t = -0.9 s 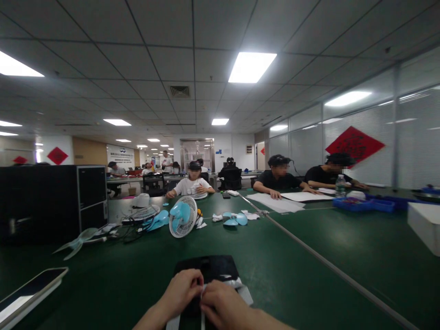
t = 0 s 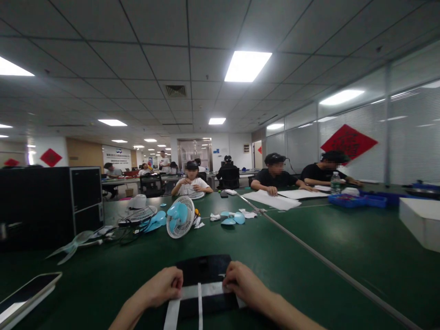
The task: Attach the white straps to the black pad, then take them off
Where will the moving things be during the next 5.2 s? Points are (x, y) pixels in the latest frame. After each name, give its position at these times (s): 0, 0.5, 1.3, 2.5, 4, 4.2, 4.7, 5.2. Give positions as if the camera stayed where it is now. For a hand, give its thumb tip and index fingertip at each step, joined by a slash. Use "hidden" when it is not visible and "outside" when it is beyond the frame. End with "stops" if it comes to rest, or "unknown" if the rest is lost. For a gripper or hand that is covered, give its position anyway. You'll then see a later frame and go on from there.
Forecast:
black pad: (202, 286) (202, 286) (201, 284) (251, 254) (314, 270) stops
white straps: (201, 291) (201, 290) (200, 290) (240, 245) (293, 257) (293, 257) (293, 257) (288, 250)
left hand: (177, 294)/(179, 291) (176, 297)/(179, 283) (171, 283)/(173, 281) (151, 271)/(150, 270) stops
right hand: (231, 286)/(223, 290) (233, 287)/(225, 285) (232, 270)/(228, 269) (253, 236)/(252, 235) unknown

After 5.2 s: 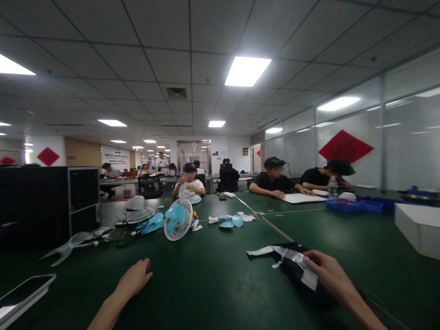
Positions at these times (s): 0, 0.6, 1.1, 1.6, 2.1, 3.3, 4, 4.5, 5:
black pad: (309, 278) (309, 278) (309, 278) (308, 274) (305, 270) (203, 291) (201, 288) stops
white straps: (285, 254) (255, 215) (248, 245) (249, 246) (249, 246) (249, 246) (246, 244) (254, 232) (261, 220)
left hand: (149, 274)/(149, 272) (149, 274)/(149, 272) (149, 274)/(148, 272) (150, 274)/(149, 272) (150, 274)/(149, 272) (174, 277)/(172, 261) (179, 283)/(177, 264) stops
right hand: (304, 256)/(299, 258) (269, 227)/(266, 228) (253, 251)/(253, 245) (301, 250)/(306, 251) (312, 253)/(313, 257) (202, 268)/(199, 264) (247, 255)/(246, 247) unknown

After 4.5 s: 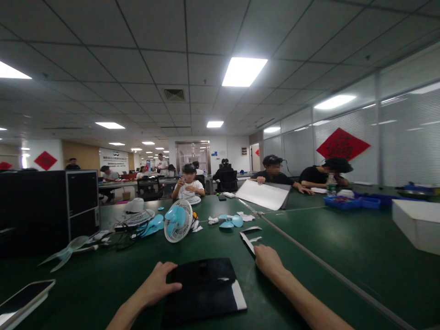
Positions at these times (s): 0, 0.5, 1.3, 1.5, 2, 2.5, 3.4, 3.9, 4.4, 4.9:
white straps: (254, 231) (261, 219) (200, 252) (199, 257) (203, 291) (200, 292) stops
left hand: (180, 285)/(178, 267) (180, 285)/(178, 266) (172, 246)/(179, 261) (176, 251)/(176, 264) (183, 293)/(177, 297) (180, 299)/(174, 302) (180, 301)/(170, 304) (178, 301)/(184, 295) (190, 295)/(202, 298) (189, 295)/(201, 299)

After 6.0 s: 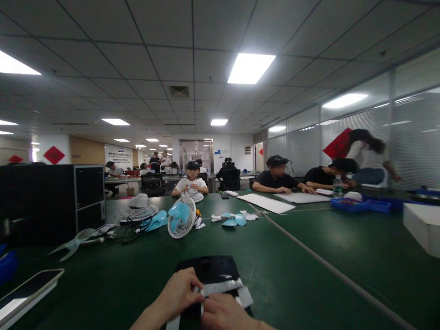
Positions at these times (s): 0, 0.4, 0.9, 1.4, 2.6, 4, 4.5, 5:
black pad: (207, 280) (207, 280) (207, 280) (207, 280) (207, 280) (205, 286) (257, 255) (306, 265)
white straps: (205, 289) (205, 289) (205, 290) (205, 288) (202, 290) (202, 290) (248, 246) (292, 256)
left hand: (202, 298)/(203, 294) (202, 293)/(203, 291) (201, 290)/(203, 291) (201, 290)/(203, 295) (177, 299)/(181, 298) (155, 269)/(153, 272) stops
right hand: (198, 327)/(205, 323) outside/(205, 329) outside/(205, 325) outside/(201, 313) (238, 288)/(232, 290) (207, 266)/(204, 261) (261, 239)/(259, 239) (314, 253)/(312, 256)

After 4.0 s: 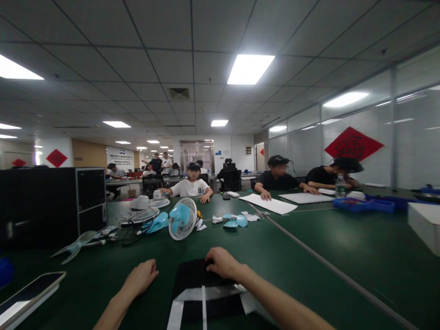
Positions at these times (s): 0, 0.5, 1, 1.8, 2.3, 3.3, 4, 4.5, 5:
black pad: (206, 289) (258, 257) (308, 267) (315, 271) stops
white straps: (203, 293) (249, 248) (294, 258) (296, 261) (297, 261) (297, 262) (269, 215) (253, 241) (252, 241)
right hand: (208, 269)/(205, 263) (262, 240)/(261, 240) (316, 255)/(315, 258) (322, 273)/(331, 283) (321, 281)/(326, 281) (320, 279)/(321, 283) (282, 230)/(282, 234) (258, 251)/(256, 251) (302, 248)/(305, 249)

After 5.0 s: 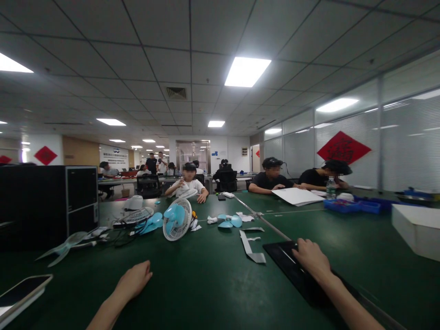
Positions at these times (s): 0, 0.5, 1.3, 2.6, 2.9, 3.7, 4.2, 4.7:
black pad: (305, 270) (302, 269) (233, 275) (199, 290) stops
white straps: (247, 246) (247, 246) (247, 246) (247, 246) (249, 244) (256, 234) (243, 214) (206, 253)
left hand: (149, 273)/(148, 277) (149, 273)/(147, 277) (150, 273)/(148, 277) (178, 285)/(176, 264) (178, 285)/(177, 265) (179, 283)/(178, 264) (179, 278)/(178, 261) (175, 249)/(182, 256)
right hand: (294, 247)/(297, 248) (308, 254)/(310, 259) (234, 249)/(232, 249) (237, 253)/(236, 249) (248, 257)/(249, 249) (265, 240)/(264, 244) (259, 227)/(257, 230) (232, 258)/(232, 260)

